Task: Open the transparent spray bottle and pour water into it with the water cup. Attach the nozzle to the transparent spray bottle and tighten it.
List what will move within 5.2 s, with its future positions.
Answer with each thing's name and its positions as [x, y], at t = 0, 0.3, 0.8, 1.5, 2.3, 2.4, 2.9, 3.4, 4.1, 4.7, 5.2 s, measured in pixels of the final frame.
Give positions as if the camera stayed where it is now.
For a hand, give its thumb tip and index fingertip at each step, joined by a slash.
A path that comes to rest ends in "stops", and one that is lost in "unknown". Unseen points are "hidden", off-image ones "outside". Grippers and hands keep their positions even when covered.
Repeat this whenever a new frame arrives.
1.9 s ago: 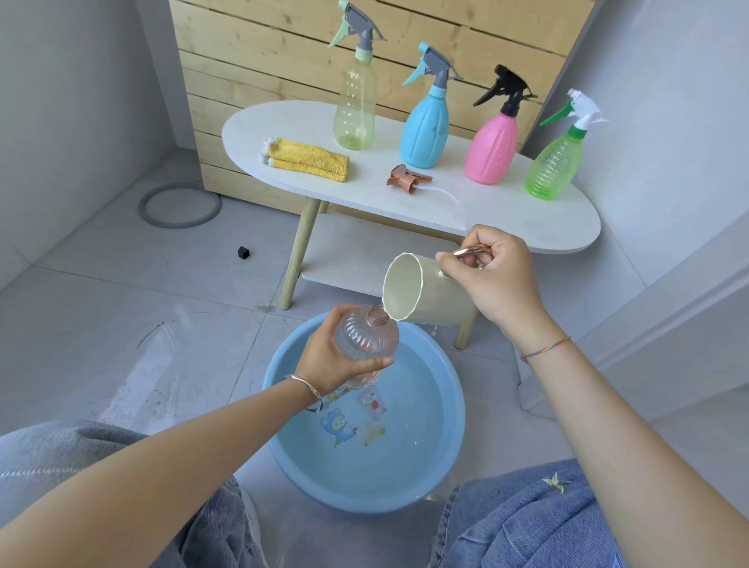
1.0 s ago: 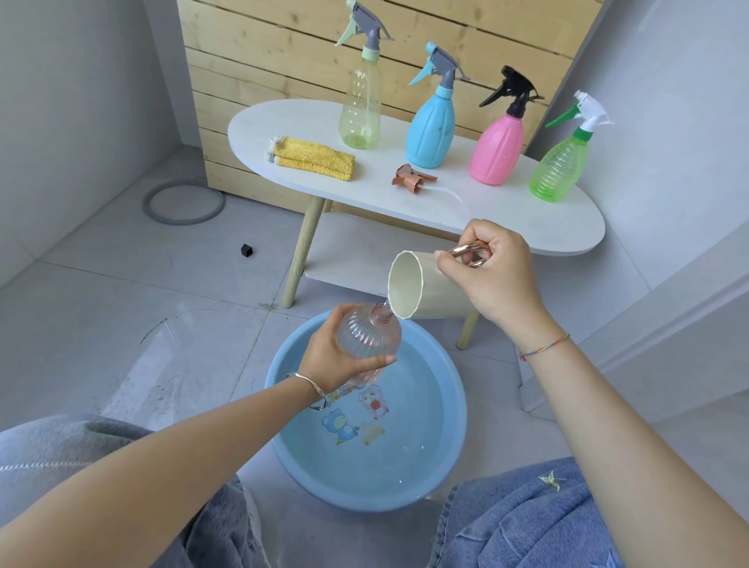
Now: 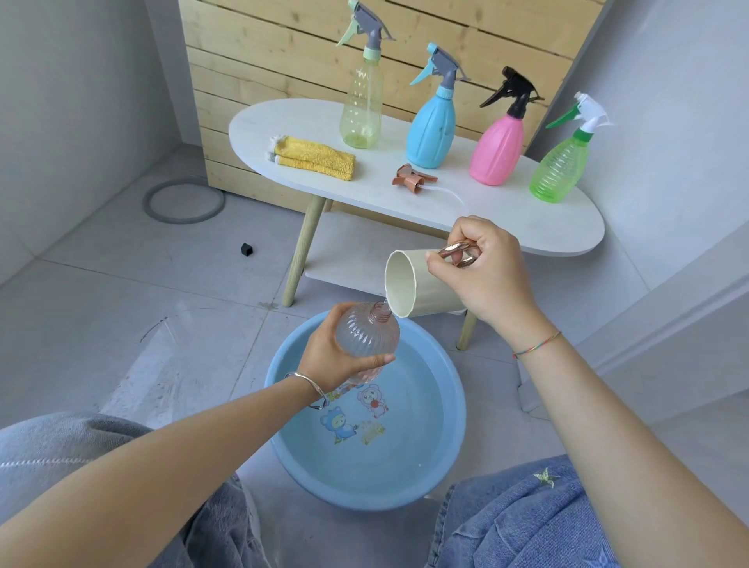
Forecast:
transparent ribbed spray bottle: [367, 335] [366, 333] [352, 316] [351, 317] [406, 193] [409, 185] [427, 170] [420, 166] [390, 120] [405, 149] [417, 157]
copper-brown spray nozzle: [411, 179] [411, 179] [411, 179] [411, 179] [411, 179] [411, 179] [411, 179] [411, 179] [407, 186] [472, 90] outside
cream cup with ring handle: [426, 282] [430, 280] [437, 317] [437, 323] [543, 193] [549, 177] [529, 170] [521, 146] stops
left hand: [391, 358]/[363, 309] [390, 355]/[362, 307] [379, 331]/[344, 287] [380, 333]/[344, 289] [432, 211]/[388, 167] [428, 204]/[390, 160] [448, 187]/[407, 155] [435, 181]/[400, 147] [414, 133]/[370, 109] [428, 167]/[392, 141] [433, 182]/[405, 148]
right hand: [433, 253]/[458, 261] [446, 245]/[475, 255] [439, 294]/[466, 301] [426, 320]/[449, 323] [573, 201]/[592, 217] [575, 193]/[591, 206] [554, 190]/[564, 198] [546, 164]/[568, 159] [407, 175]/[415, 192] [483, 74]/[474, 74] outside

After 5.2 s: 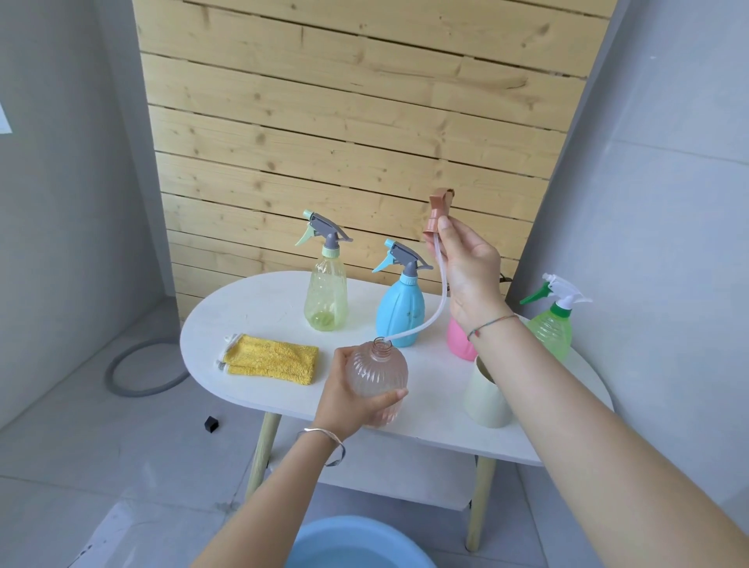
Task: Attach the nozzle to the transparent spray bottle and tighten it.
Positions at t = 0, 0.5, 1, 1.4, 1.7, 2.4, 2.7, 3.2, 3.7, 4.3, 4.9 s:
copper-brown spray nozzle: [439, 211] [410, 235] [395, 308] [392, 321] [401, 321] [404, 325] [403, 326] [403, 325] [404, 324] [397, 325] [393, 317]
left hand: [401, 396]/[366, 354] [402, 396]/[367, 355] [402, 395]/[366, 356] [401, 398]/[366, 358] [379, 308]/[380, 290] [394, 319]/[398, 306] [393, 320]/[397, 306] [391, 321]/[396, 306] [390, 322]/[394, 306] [385, 386]/[359, 330] [382, 401]/[369, 345]
right hand: [440, 222]/[431, 215] [399, 257]/[398, 242] [383, 336]/[379, 324] [379, 349]/[377, 339] [378, 350]/[378, 338] [370, 346]/[376, 341] [374, 344]/[372, 330] [374, 347]/[370, 338] [375, 346]/[370, 337] [367, 346]/[365, 333] [375, 347]/[362, 331]

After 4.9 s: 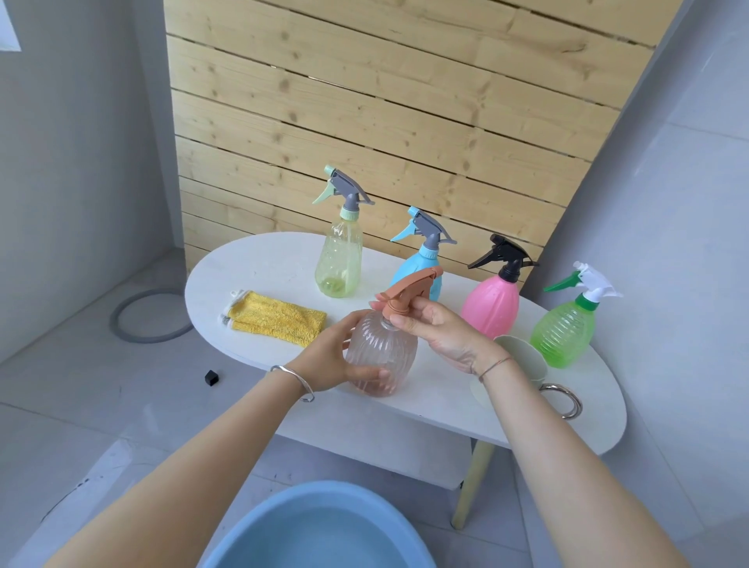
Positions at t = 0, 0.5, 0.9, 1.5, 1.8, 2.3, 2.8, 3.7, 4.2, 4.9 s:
transparent ribbed spray bottle: [382, 354] [380, 353] [379, 355] [379, 355] [379, 355] [379, 355] [379, 355] [377, 352] [363, 313] [245, 250]
copper-brown spray nozzle: [408, 289] [402, 288] [415, 291] [416, 292] [417, 292] [418, 293] [417, 293] [410, 293] [379, 232] [259, 192]
left hand: [390, 375]/[381, 316] [389, 374]/[383, 313] [403, 279]/[404, 268] [406, 293]/[408, 275] [406, 293]/[408, 277] [405, 293]/[408, 277] [406, 294]/[409, 278] [379, 370]/[371, 318] [355, 340]/[345, 290] [258, 281]/[243, 241]
right hand: [389, 318]/[376, 299] [378, 322]/[374, 307] [377, 317]/[381, 311] [396, 311]/[388, 293] [387, 313]/[388, 293] [380, 314]/[389, 297] [383, 315]/[382, 294] [384, 314]/[384, 303] [357, 270]/[361, 259] [249, 222]/[250, 209]

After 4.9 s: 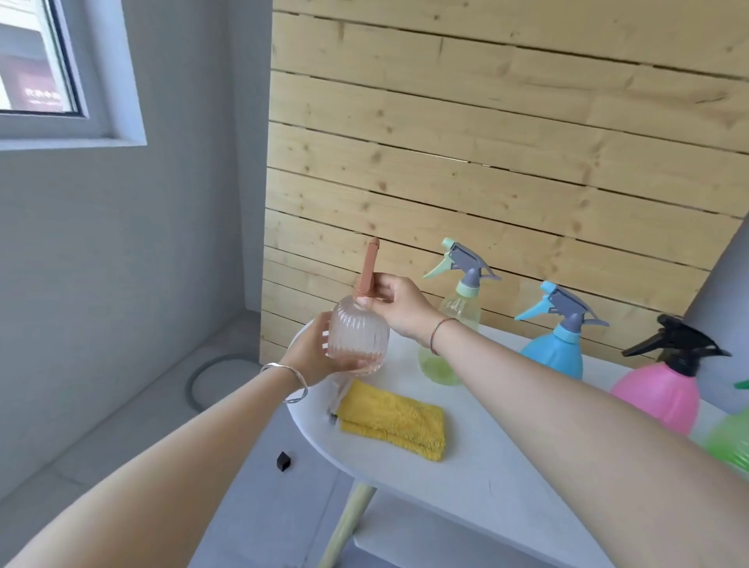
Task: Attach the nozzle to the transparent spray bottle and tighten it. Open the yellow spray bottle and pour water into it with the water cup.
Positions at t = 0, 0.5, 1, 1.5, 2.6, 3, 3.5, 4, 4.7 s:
transparent ribbed spray bottle: [357, 335] [371, 329] [368, 327] [377, 327] stops
translucent yellow spray bottle: [451, 337] [451, 337] [451, 337] [451, 337] [589, 452] outside outside outside [496, 464]
gray and pale green spray nozzle: [466, 263] [466, 263] [466, 263] [466, 263] [726, 221] outside hidden outside [672, 197]
left hand: [362, 366]/[342, 319] [389, 361]/[353, 324] [364, 348]/[366, 323] [375, 350]/[364, 325] [690, 376]/[610, 355] outside unknown
right hand: [359, 302]/[357, 287] [385, 316]/[388, 318] [386, 303]/[388, 298] [450, 312]/[470, 314] [703, 293]/[638, 289] outside unknown

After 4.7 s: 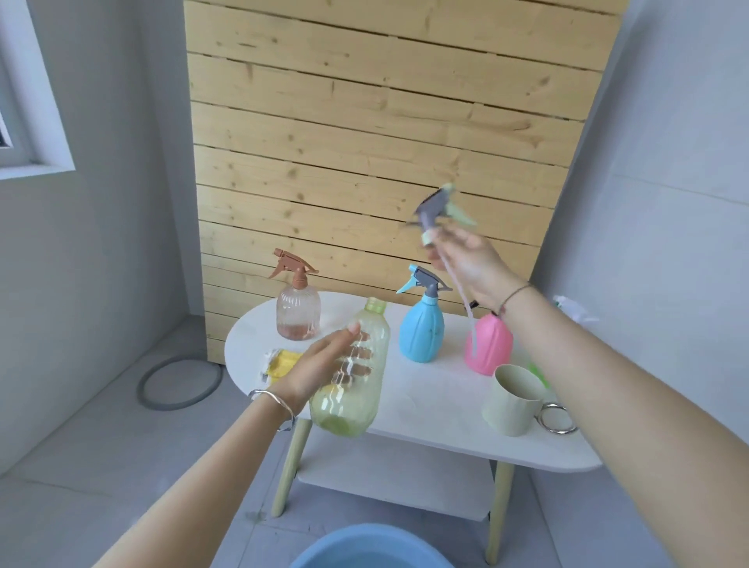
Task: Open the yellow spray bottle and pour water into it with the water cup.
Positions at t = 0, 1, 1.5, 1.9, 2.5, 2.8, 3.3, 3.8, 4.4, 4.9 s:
cream cup with ring handle: [513, 399] [513, 399] [520, 402] [564, 478] outside outside outside outside outside outside
translucent yellow spray bottle: [352, 372] [356, 392] [417, 431] [381, 538] outside outside outside outside outside outside
gray and pale green spray nozzle: [437, 211] [381, 375] stops
left hand: [363, 322]/[374, 341] [362, 353]/[369, 361] [436, 411]/[423, 399] [419, 540]/[378, 499] outside outside outside outside outside outside
right hand: [428, 231]/[422, 233] [437, 339]/[437, 335] [563, 415]/[554, 426] [623, 470]/[615, 492] outside outside outside outside outside outside

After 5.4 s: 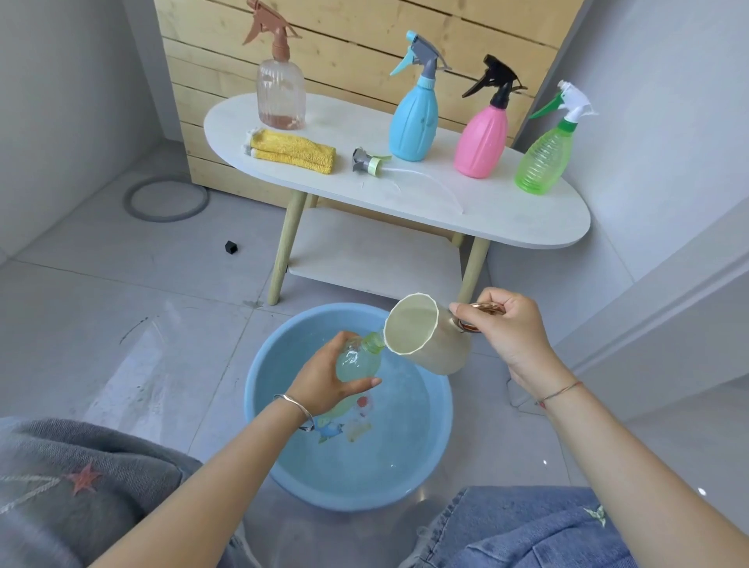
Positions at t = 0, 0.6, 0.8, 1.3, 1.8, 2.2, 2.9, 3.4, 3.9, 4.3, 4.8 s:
cream cup with ring handle: [426, 333] [432, 326] [431, 327] [425, 328] [420, 325] [415, 322] [400, 317] [409, 313] [389, 412] [380, 419] [375, 409]
translucent yellow spray bottle: [350, 372] [351, 375] [353, 376] [354, 378] [355, 379] [354, 381] [354, 380] [345, 373] [323, 361] [318, 357] [314, 352]
left hand: [379, 378]/[361, 343] [379, 380]/[359, 344] [378, 380]/[359, 345] [381, 383]/[362, 347] [381, 384]/[361, 350] [382, 385]/[361, 350] [381, 384]/[361, 351] [372, 373]/[353, 342] [346, 350]/[327, 330] [341, 347]/[320, 327] [337, 342]/[315, 323]
right hand: [451, 306]/[479, 320] [451, 300]/[482, 316] [448, 301]/[479, 316] [439, 303]/[472, 316] [430, 302]/[464, 310] [423, 301]/[456, 307] [404, 311]/[433, 315] [428, 291]/[457, 304] [387, 389]/[407, 400] [382, 398]/[397, 410] [396, 395]/[409, 406]

